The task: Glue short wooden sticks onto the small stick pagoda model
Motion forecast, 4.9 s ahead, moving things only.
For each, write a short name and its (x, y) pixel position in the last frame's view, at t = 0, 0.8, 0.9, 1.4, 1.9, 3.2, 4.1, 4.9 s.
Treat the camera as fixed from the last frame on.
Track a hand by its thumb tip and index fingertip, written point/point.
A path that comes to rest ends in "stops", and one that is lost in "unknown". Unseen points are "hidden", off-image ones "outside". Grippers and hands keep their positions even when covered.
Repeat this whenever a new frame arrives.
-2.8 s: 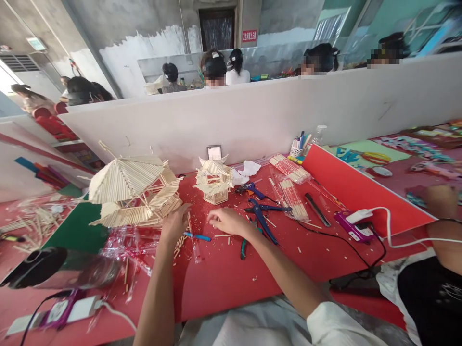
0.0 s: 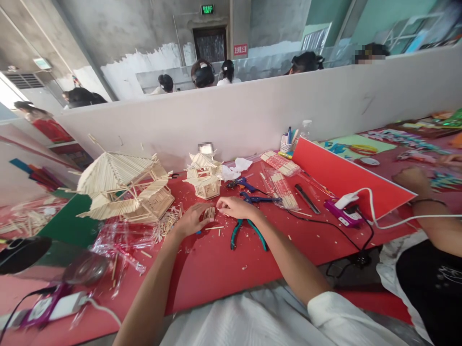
blue-handled cutting pliers: (255, 200) (255, 200) (255, 200) (251, 205) (252, 196) (210, 203) (210, 204) (198, 202)
short wooden stick: (209, 210) (201, 204) (201, 203) (199, 202) (200, 203) (203, 205) (202, 204) (192, 204)
left hand: (214, 219)/(215, 205) (206, 205)/(205, 203) (205, 205)/(202, 205) (204, 204)/(200, 203) (207, 205)/(201, 205) (208, 206)/(207, 208) (206, 207)/(208, 208) (198, 206)/(196, 209)
right hand: (221, 210)/(218, 209) (221, 210)/(220, 207) (222, 207)/(222, 203) (244, 211)/(251, 198) (249, 200)/(249, 195) (215, 207)/(216, 210) (216, 207)/(216, 210) (202, 203)/(206, 204)

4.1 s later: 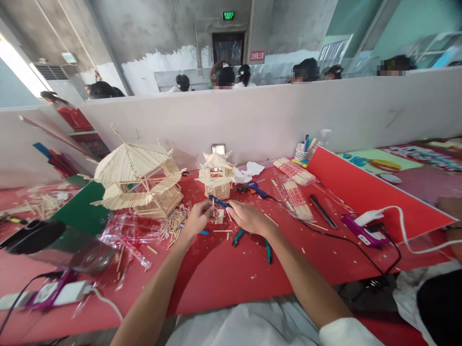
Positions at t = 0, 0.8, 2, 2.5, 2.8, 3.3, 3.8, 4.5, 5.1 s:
blue-handled cutting pliers: (224, 205) (212, 202) (215, 202) (216, 201) (216, 201) (216, 201) (214, 201) stops
short wooden stick: (213, 204) (202, 204) (194, 198) (193, 197) (193, 197) (193, 197) (191, 197) stops
left hand: (218, 208)/(218, 209) (209, 206)/(206, 208) (200, 197)/(195, 198) (201, 196)/(196, 199) (200, 196)/(196, 199) (199, 196)/(196, 199) (199, 196)/(195, 199) (196, 196)/(192, 199) (195, 196)/(191, 199)
right hand: (228, 209)/(227, 212) (214, 204)/(216, 205) (217, 204)/(219, 210) (218, 204)/(219, 208) (218, 204)/(218, 206) (218, 204)/(218, 206) (217, 204)/(217, 206) (214, 203)/(216, 208) (213, 202)/(215, 208)

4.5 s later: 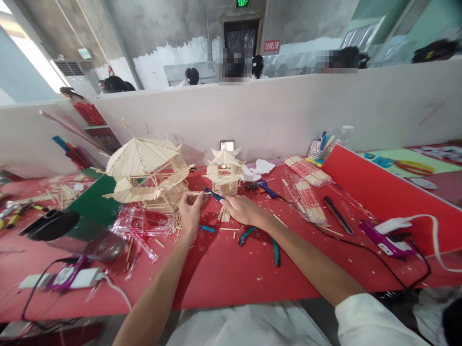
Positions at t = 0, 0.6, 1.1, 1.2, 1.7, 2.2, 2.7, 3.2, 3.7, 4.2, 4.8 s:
blue-handled cutting pliers: (219, 198) (218, 197) (216, 198) (216, 198) (216, 198) (230, 202) (267, 200) (281, 201) stops
short wooden stick: (196, 193) (195, 194) (193, 193) (193, 193) (197, 194) (198, 193) (215, 198) (225, 202) (229, 195) (228, 193) (225, 194)
left hand: (203, 192)/(199, 195) (202, 193)/(198, 195) (200, 193)/(197, 195) (200, 193)/(196, 195) (202, 193)/(198, 197) (200, 194)/(196, 194) (212, 198)/(213, 197) (223, 203)/(217, 204) (226, 198)/(222, 199) (224, 193)/(222, 194) (218, 192)/(216, 193)
right hand: (221, 200)/(223, 206) (220, 200)/(222, 205) (217, 200)/(220, 207) (216, 201)/(219, 208) (218, 199)/(221, 207) (231, 203)/(235, 208) (260, 202)/(266, 194) (248, 205)/(249, 200) (238, 195)/(237, 196) (237, 195)/(237, 192) (234, 198)/(234, 193)

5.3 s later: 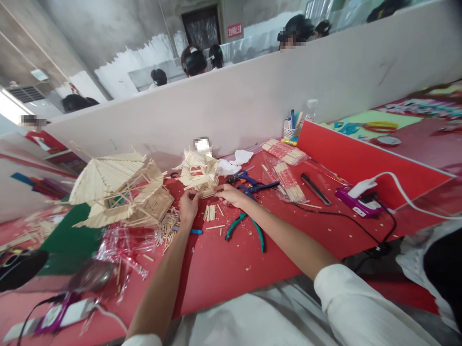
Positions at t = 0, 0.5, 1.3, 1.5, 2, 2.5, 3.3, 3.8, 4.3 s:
blue-handled cutting pliers: (250, 190) (250, 190) (250, 190) (250, 190) (250, 190) (250, 190) (252, 194) (230, 195) (206, 201)
short wooden stick: (207, 193) (204, 193) (202, 194) (202, 195) (201, 195) (197, 195) (197, 201) stops
left hand: (199, 193)/(198, 194) (199, 193)/(199, 194) (202, 195)/(200, 189) (202, 195)/(200, 190) (200, 201)/(199, 198) (199, 196)/(199, 197) (199, 202)/(199, 205) (202, 204)/(200, 207) (203, 201)/(201, 202)
right hand: (214, 196)/(214, 193) (213, 202)/(204, 192) (210, 203)/(202, 191) (212, 203)/(203, 190) (211, 205)/(202, 193) (207, 212)/(195, 193) (250, 199)/(255, 189) (238, 196)/(238, 191) (219, 201)/(214, 202)

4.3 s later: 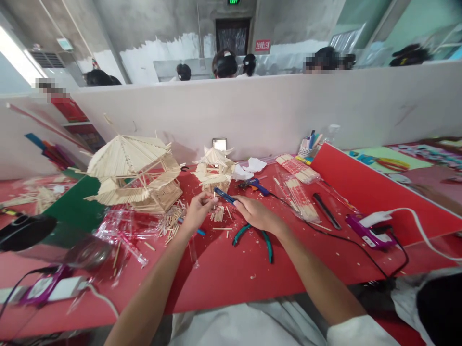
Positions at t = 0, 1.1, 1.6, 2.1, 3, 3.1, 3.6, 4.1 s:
blue-handled cutting pliers: (230, 199) (226, 200) (226, 199) (227, 200) (227, 202) (232, 201) (265, 199) (270, 213)
right hand: (235, 201)/(227, 202) (231, 204)/(227, 204) (231, 204)/(229, 206) (232, 205)/(232, 208) (232, 204)/(235, 210) (238, 202)/(241, 209) (261, 202)/(268, 198) (249, 200)/(248, 197)

